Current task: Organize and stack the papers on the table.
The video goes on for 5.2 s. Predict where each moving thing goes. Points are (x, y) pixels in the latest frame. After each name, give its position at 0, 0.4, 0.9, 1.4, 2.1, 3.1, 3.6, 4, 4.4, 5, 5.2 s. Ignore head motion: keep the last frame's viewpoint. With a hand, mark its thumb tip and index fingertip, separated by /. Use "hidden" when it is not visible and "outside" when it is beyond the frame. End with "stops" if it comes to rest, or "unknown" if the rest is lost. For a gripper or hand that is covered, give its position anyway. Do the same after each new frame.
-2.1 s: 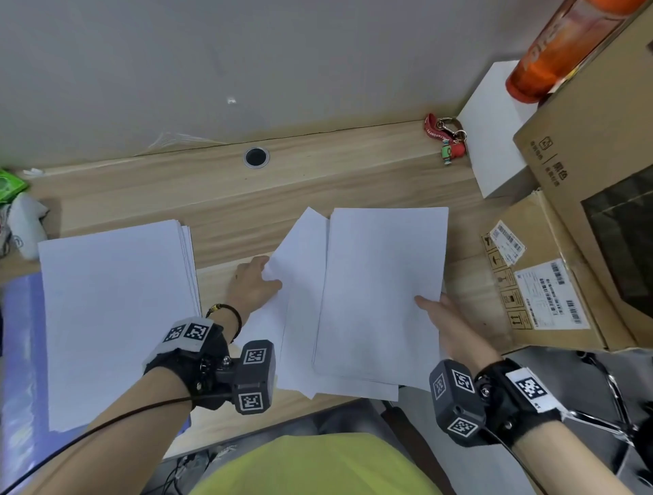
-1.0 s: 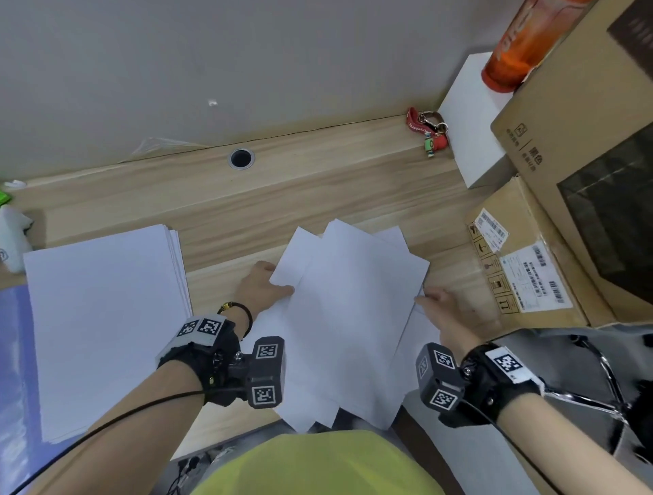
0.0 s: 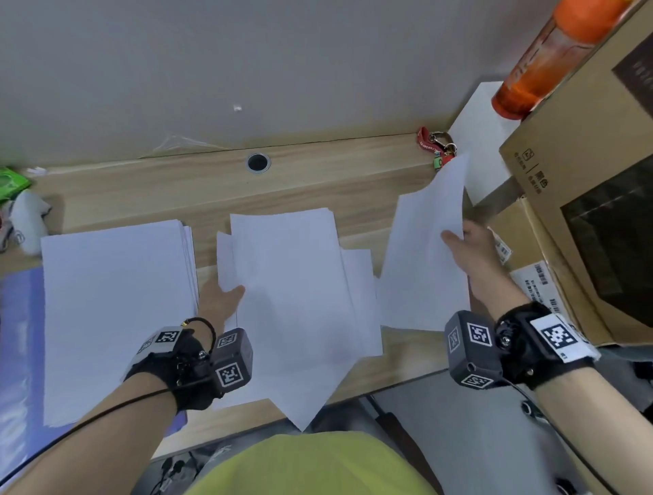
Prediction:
loose white paper sheets: (294, 306) (289, 339) (299, 321) (285, 326) (282, 323) (289, 334) (269, 351) (308, 333) (270, 338) (335, 305) (337, 338)
left hand: (242, 286)/(235, 279) (240, 294)/(235, 283) (235, 298)/(230, 298) (224, 292)/(223, 302) (233, 294)/(232, 312) (210, 310)/(216, 301) (207, 310)/(215, 312) (208, 295)/(219, 293) (230, 294)/(233, 290) (238, 267)/(242, 251) (258, 293)/(262, 282)
right hand: (446, 230)/(439, 226) (375, 171)/(361, 154) (355, 309)/(349, 302) (325, 301)/(330, 301) (323, 298)/(327, 293) (331, 311)/(338, 307) (302, 324)/(311, 317) (363, 294)/(349, 286) (295, 280)/(289, 272) (369, 279)/(369, 272) (386, 329)/(393, 333)

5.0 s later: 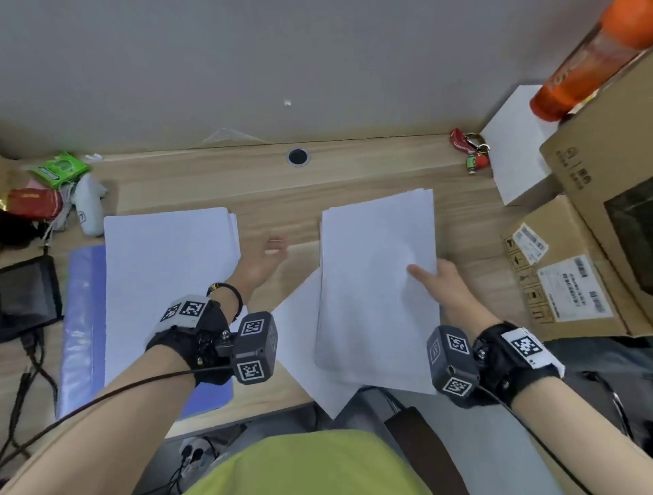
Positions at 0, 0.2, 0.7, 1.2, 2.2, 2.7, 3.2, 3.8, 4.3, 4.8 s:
loose white paper sheets: (375, 291) (373, 324) (362, 326) (351, 314) (337, 229) (331, 227) (317, 235) (271, 291) (171, 291) hidden
thick stack of white paper: (170, 286) (170, 286) (170, 286) (170, 286) (170, 286) (170, 286) (170, 286) (170, 286) (170, 286) (195, 292)
left hand: (285, 251)/(288, 236) (300, 277)/(302, 268) (331, 304)/(323, 291) (327, 298)/(325, 285) (296, 237)/(292, 224) (292, 245)/(286, 234) (281, 255)/(270, 241) (230, 291)/(226, 277) (123, 309)/(124, 307) (147, 308)/(140, 308)
right hand: (411, 265)/(408, 260) (423, 316)/(427, 321) (393, 325)/(398, 335) (382, 314)/(382, 311) (381, 258)/(373, 239) (363, 248)/(372, 234) (360, 253)/(351, 240) (313, 289)/(301, 287) (228, 293)/(220, 294) (249, 294)/(246, 286)

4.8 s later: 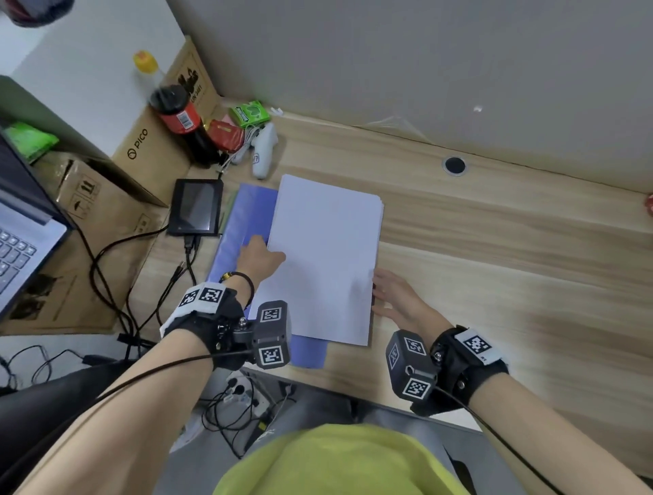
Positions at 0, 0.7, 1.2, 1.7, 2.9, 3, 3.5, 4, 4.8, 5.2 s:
thick stack of white paper: (323, 258) (364, 269) (543, 173) (490, 245) (492, 254) (492, 252) (484, 244) (468, 278) (486, 252) (479, 268)
left hand: (284, 255)/(276, 253) (330, 259)/(335, 235) (461, 196)/(449, 167) (455, 239)/(447, 225) (453, 245)/(447, 213) (452, 245)/(446, 213) (424, 220)/(427, 218) (433, 223)/(433, 217) (426, 223)/(422, 215) (389, 263)/(403, 240)
right hand: (370, 280)/(366, 271) (408, 286)/(397, 293) (585, 232)/(575, 220) (533, 276)/(531, 256) (543, 295)/(542, 267) (535, 286)/(544, 265) (603, 235)/(608, 212) (536, 278)/(523, 269) (525, 284)/(528, 276) (533, 308)/(541, 292)

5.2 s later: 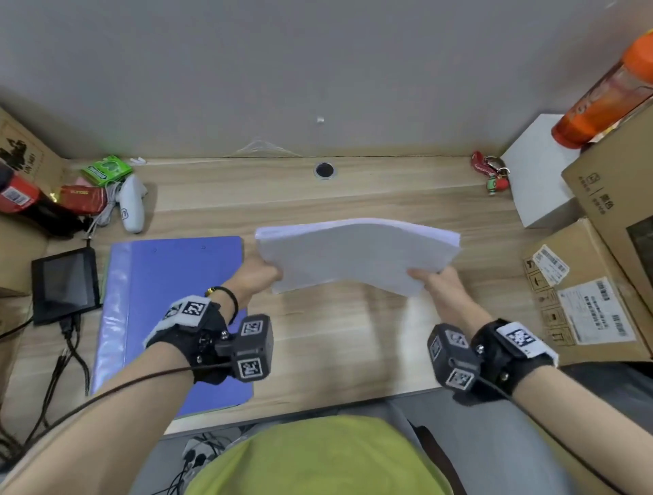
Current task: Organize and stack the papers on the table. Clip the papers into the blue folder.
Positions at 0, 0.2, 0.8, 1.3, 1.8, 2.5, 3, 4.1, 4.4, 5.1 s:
thick stack of white paper: (355, 253) (356, 257) (355, 258) (337, 267) (360, 231) (394, 247) (429, 225) (437, 205) stops
blue folder: (166, 296) (166, 296) (166, 296) (166, 296) (166, 296) (166, 296) (166, 296) (166, 296) (166, 296) (193, 317)
left hand: (282, 274)/(289, 249) (286, 273)/(288, 251) (295, 267)/(289, 247) (288, 276)/(284, 261) (329, 263)/(326, 252) (351, 280)/(349, 274) (406, 269)/(401, 256) (412, 238)/(419, 228) (356, 255)/(360, 246) (143, 334)/(110, 315)
right hand: (409, 271)/(411, 256) (416, 279)/(414, 263) (415, 271)/(414, 259) (435, 244)/(421, 255) (393, 261)/(366, 270) (427, 287)/(426, 282) (458, 276)/(447, 272) (458, 265)/(448, 272) (428, 278)/(419, 275) (279, 306)/(273, 306)

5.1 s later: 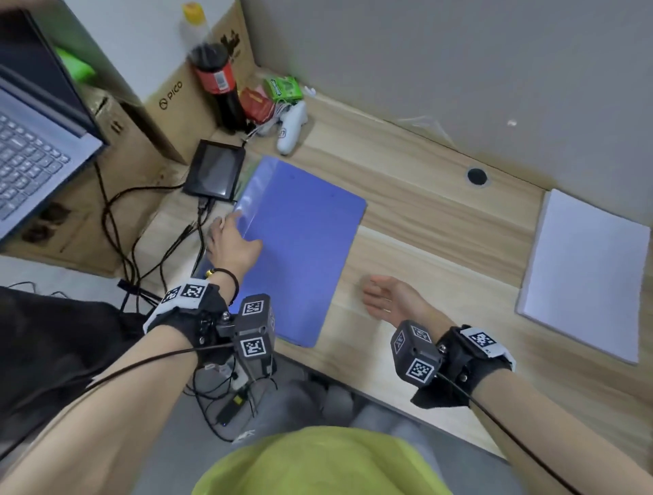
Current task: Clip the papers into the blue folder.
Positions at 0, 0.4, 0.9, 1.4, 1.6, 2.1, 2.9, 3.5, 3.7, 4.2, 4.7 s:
blue folder: (293, 250) (342, 254) (439, 276) (468, 279) (443, 289) (388, 261) stops
left hand: (256, 243)/(239, 214) (317, 242)/(296, 234) (419, 259)/(404, 244) (475, 254)/(450, 237) (492, 227)/(477, 224) (314, 203)/(315, 181) (346, 261)/(345, 223) (351, 269)/(348, 225) (378, 252)/(374, 231) (467, 265)/(463, 256) (540, 290)/(534, 282)
right hand: (375, 283)/(371, 280) (394, 291)/(383, 289) (507, 323)/(490, 316) (542, 262)/(516, 257) (471, 235)/(448, 215) (431, 267)/(423, 256) (476, 335)/(467, 321) (478, 334)/(472, 317) (488, 329)/(481, 314) (585, 353)/(576, 341) (641, 349)/(629, 338)

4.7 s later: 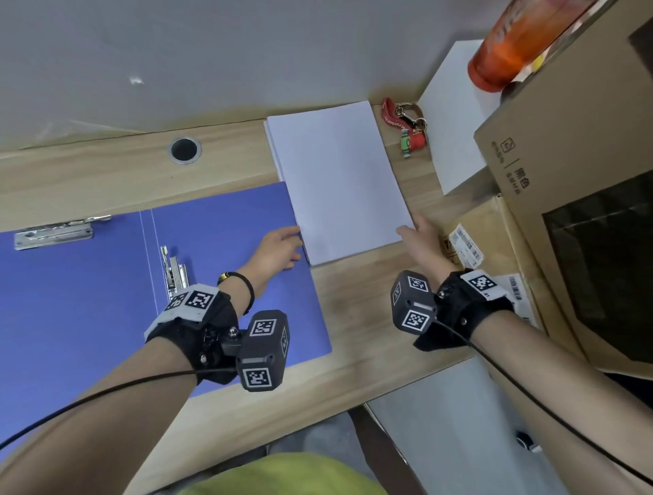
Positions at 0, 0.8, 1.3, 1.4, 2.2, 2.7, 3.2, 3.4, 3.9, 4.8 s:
thin sheaf of white paper: hidden (342, 179) (344, 176) (350, 169) (247, 279) (259, 270) (245, 278) stops
left hand: (299, 237)/(299, 227) (296, 242)/(295, 234) (295, 241)/(295, 232) (290, 228)/(295, 228) (164, 311)/(169, 295) (147, 322)/(153, 294) (146, 317)/(157, 291) (146, 308)/(157, 287) (152, 267)/(164, 266) (180, 320)/(172, 309)
right hand: (400, 231)/(394, 221) (411, 216)/(405, 211) (402, 223)/(398, 209) (410, 222)/(406, 207) (311, 331)/(308, 310) (322, 325)/(318, 303) (308, 335)/(305, 309) (308, 339)/(305, 313) (306, 338)/(302, 317) (307, 340)/(299, 318)

